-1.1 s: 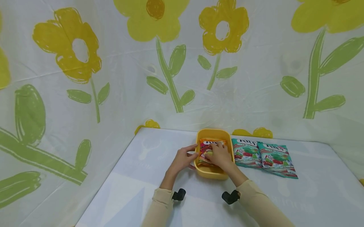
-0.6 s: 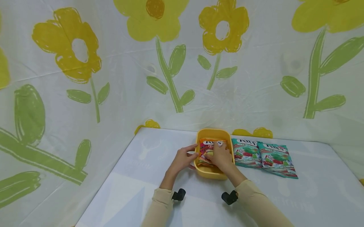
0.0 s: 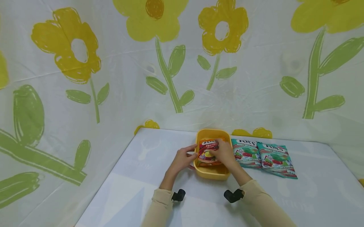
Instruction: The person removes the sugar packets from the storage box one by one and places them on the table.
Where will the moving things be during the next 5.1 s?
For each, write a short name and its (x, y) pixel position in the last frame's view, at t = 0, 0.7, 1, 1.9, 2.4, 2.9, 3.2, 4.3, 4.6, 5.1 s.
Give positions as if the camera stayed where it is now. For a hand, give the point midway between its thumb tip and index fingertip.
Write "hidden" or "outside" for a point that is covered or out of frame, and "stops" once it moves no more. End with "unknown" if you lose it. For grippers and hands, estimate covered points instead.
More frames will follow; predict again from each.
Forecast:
red and orange Fox's candy packet: (211, 151) (209, 152) (210, 153) (209, 154) (209, 153) (210, 152) (211, 151) (225, 150) (232, 152) (243, 156)
right hand: (212, 146) (211, 142) (210, 142) (210, 142) (211, 142) (213, 143) (215, 143) (233, 141) (239, 142) (253, 145)

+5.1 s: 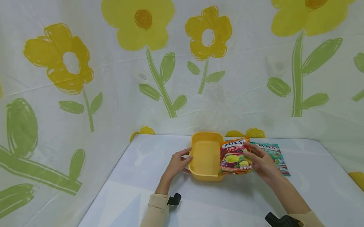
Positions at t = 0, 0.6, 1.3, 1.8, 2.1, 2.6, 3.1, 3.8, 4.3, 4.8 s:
red and orange Fox's candy packet: (235, 156) (243, 161) (249, 168) (250, 174) (247, 176) (247, 180) (247, 183) (247, 184) (246, 186) (246, 187)
right hand: (244, 145) (252, 149) (257, 155) (257, 161) (255, 162) (254, 167) (254, 171) (253, 174) (251, 178) (246, 181)

